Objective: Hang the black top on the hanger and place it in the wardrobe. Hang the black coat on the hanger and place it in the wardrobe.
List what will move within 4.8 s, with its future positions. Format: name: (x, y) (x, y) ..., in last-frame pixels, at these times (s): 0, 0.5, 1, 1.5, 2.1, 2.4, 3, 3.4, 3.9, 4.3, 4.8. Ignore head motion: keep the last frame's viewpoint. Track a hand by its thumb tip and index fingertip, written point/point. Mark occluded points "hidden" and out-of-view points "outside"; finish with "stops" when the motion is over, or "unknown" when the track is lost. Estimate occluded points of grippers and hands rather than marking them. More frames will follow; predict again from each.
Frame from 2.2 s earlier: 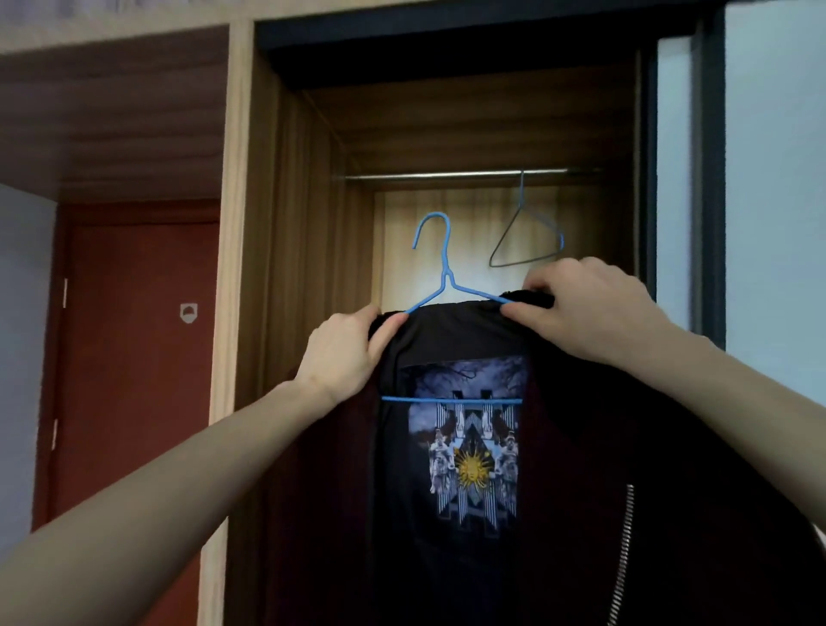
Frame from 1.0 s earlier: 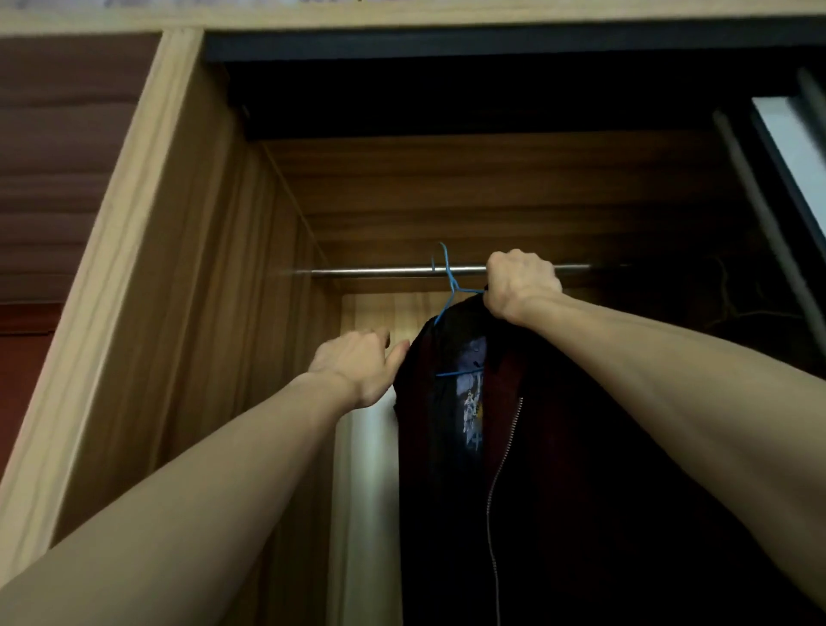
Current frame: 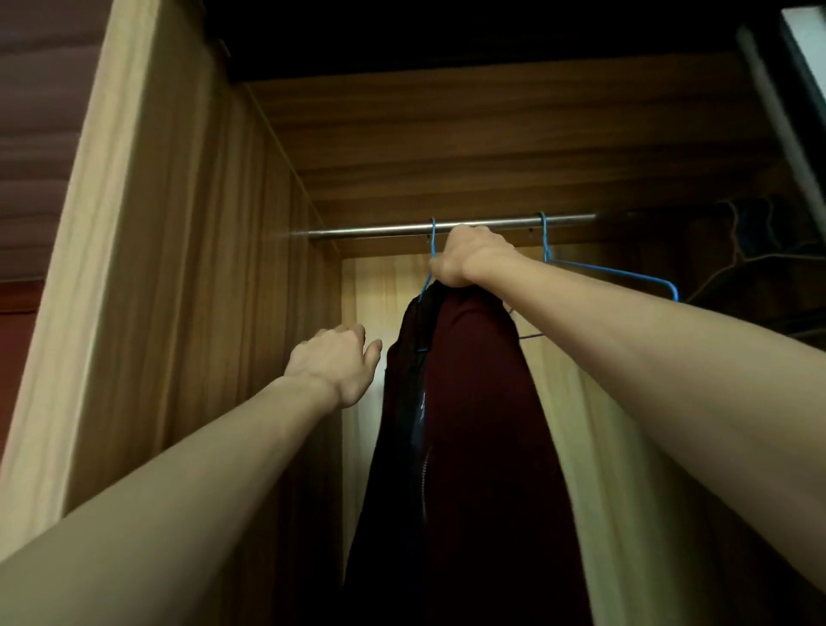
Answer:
maroon zip jacket with black printed lining: (471, 465) (466, 488) (497, 538) outside outside outside hidden hidden hidden hidden hidden
left hand: (378, 337)/(359, 348) (375, 344)/(376, 363) (422, 384)/(420, 372) outside unknown
right hand: (437, 264)/(451, 256) (429, 283)/(447, 259) (458, 317)/(476, 275) outside/(809, 569) unknown

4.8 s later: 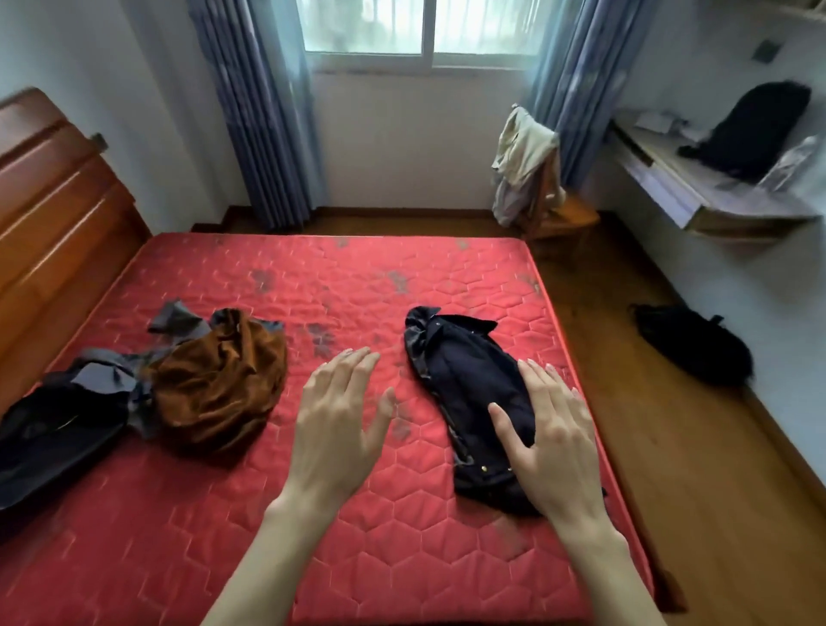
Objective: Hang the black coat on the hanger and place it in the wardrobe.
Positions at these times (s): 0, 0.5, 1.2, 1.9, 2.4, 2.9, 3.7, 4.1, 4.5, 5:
black coat: (475, 400) (475, 400) (475, 400) (455, 341) (457, 346) (452, 350) (489, 347) (520, 297) (542, 199) (627, 71)
left hand: (387, 390)/(373, 357) (442, 332)/(427, 312) (405, 330)/(399, 320) (411, 351)/(406, 346) (413, 357)/(408, 354) (416, 354)/(415, 344) (454, 346)/(459, 337) (452, 301)/(458, 288) (415, 243)/(412, 240) (431, 147)/(411, 156)
right hand: (498, 407)/(525, 365) (514, 342)/(529, 314) (446, 333)/(456, 318) (424, 355)/(434, 351) (433, 351)/(436, 352) (458, 342)/(456, 343) (485, 343)/(484, 348) (513, 322)/(519, 310) (543, 258)/(541, 251) (581, 143)/(575, 128)

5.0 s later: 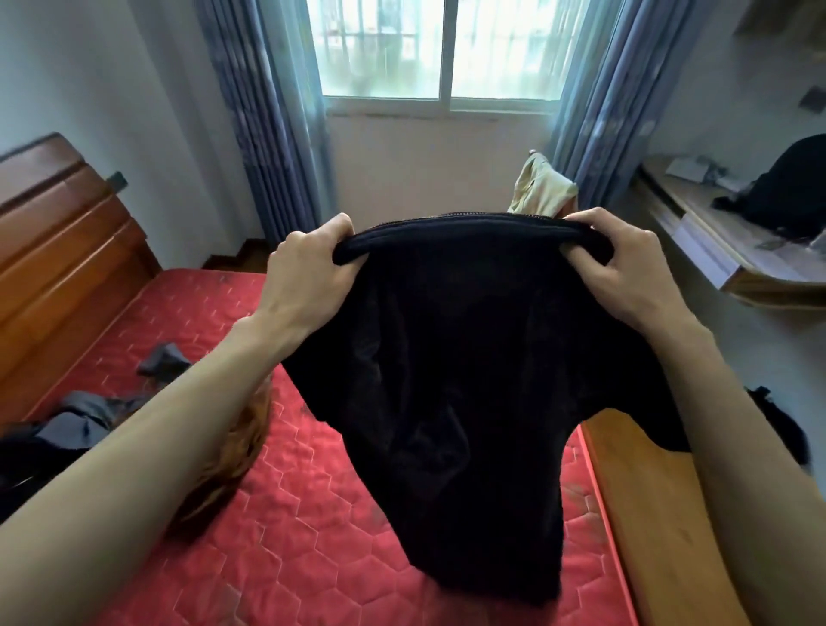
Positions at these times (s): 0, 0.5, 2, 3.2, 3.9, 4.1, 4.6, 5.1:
black coat: (465, 381) (441, 387) (450, 431) (485, 434) (485, 425) (465, 408) (418, 401) (402, 427)
left hand: (372, 243)/(348, 252) (477, 217)/(439, 206) (452, 315)/(444, 335) (423, 391)/(429, 343) (377, 324)/(380, 321) (404, 349)/(384, 331) (261, 320)/(263, 305) (260, 372)/(235, 352)
right hand: (565, 243)/(559, 222) (490, 271)/(460, 226) (466, 334)/(454, 336) (597, 306)/(586, 314) (552, 353)/(558, 344) (585, 312)/(593, 311) (533, 284)/(544, 268) (494, 298)/(500, 313)

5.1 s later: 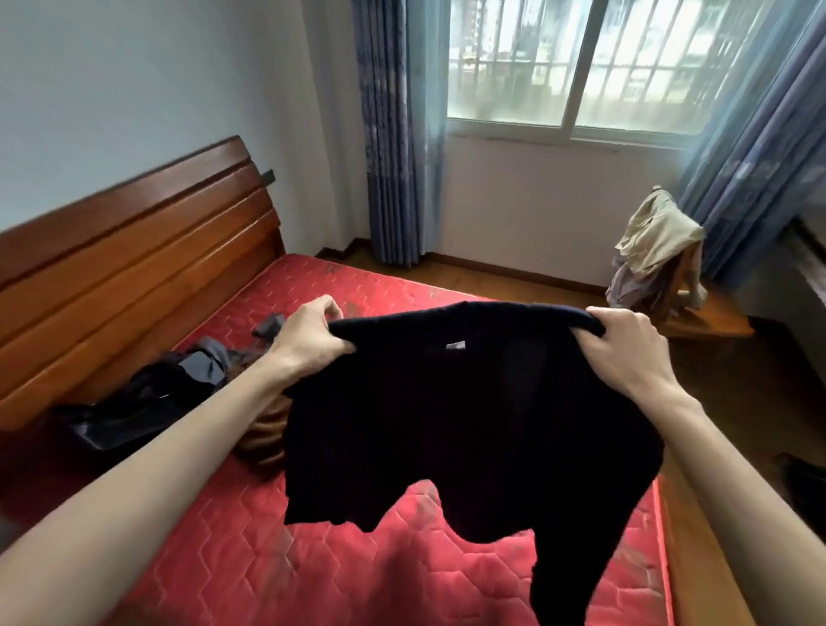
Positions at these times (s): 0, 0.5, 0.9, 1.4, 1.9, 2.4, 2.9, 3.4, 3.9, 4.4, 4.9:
black coat: (465, 419) (386, 468) outside outside hidden hidden hidden hidden hidden hidden hidden
left hand: (356, 347)/(341, 326) (222, 394)/(206, 429) outside unknown
right hand: (574, 324)/(578, 339) (464, 325)/(475, 341) (225, 446)/(235, 446) outside unknown

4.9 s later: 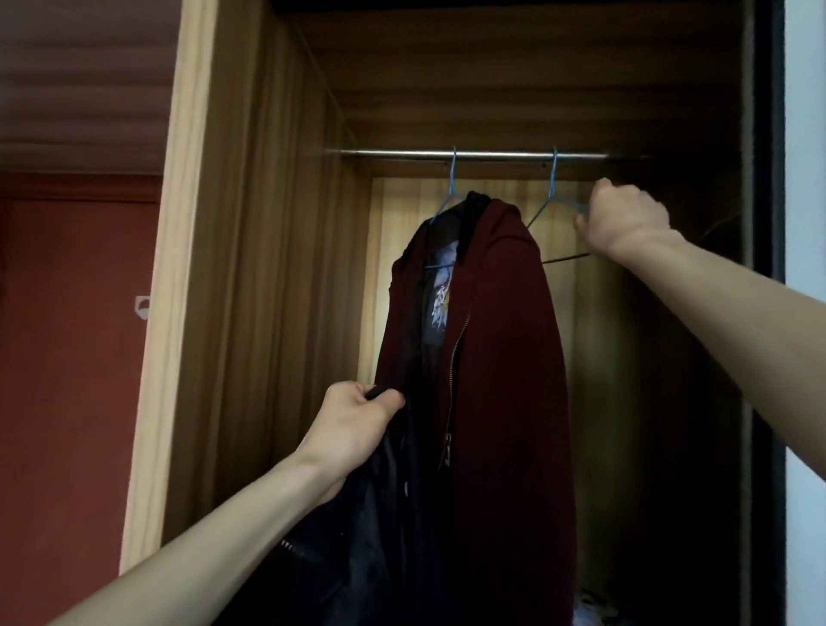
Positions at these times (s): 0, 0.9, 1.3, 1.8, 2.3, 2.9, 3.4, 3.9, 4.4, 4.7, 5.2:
black coat: (361, 542) (352, 536) (343, 609) outside outside hidden hidden hidden outside hidden hidden
blue wire hanger: (552, 199) (572, 162) (629, 325) (695, 592) outside outside outside outside outside outside outside
left hand: (401, 398)/(413, 419) (384, 348)/(390, 366) (379, 391)/(382, 414) (347, 485)/(348, 505) (330, 546)/(319, 576) outside outside outside outside outside outside
right hand: (579, 217)/(602, 201) (609, 211)/(592, 224) (600, 297)/(583, 312) (643, 493)/(592, 483) outside outside outside unknown

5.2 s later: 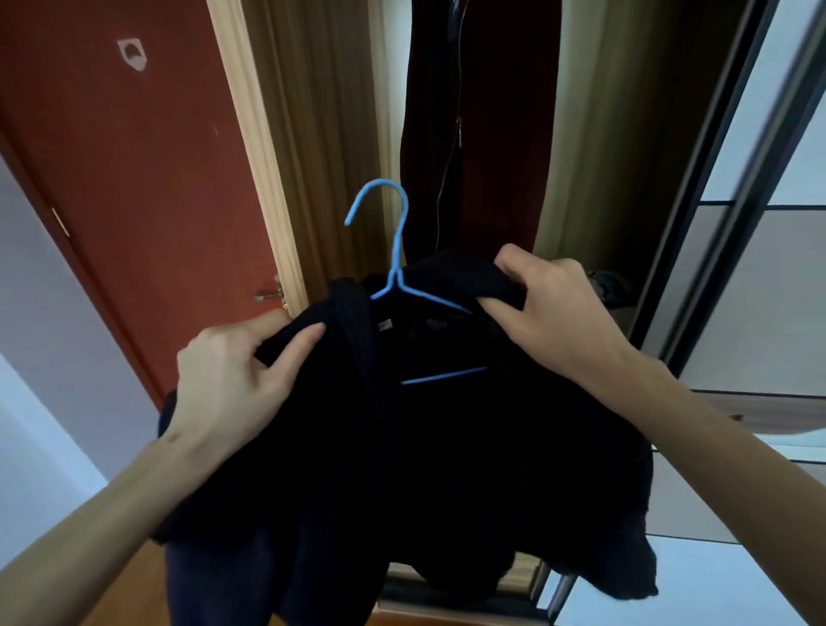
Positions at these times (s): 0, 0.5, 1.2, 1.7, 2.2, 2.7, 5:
black coat: (400, 439) (422, 466) (440, 465) (452, 459) (486, 456) (615, 427) outside
blue wire hanger: (395, 281) (422, 278) (458, 262) (487, 271) (484, 268) (585, 225) outside
left hand: (313, 326)/(280, 365) (333, 321)/(313, 354) (394, 301)/(397, 311) (432, 301)/(425, 274) (462, 289)/(445, 313) (572, 244)/(528, 283) outside
right hand: (481, 292)/(501, 292) (492, 326)/(480, 295) (545, 310)/(523, 292) (510, 316)/(509, 291) (550, 309)/(540, 317) (682, 341)/(662, 278) outside

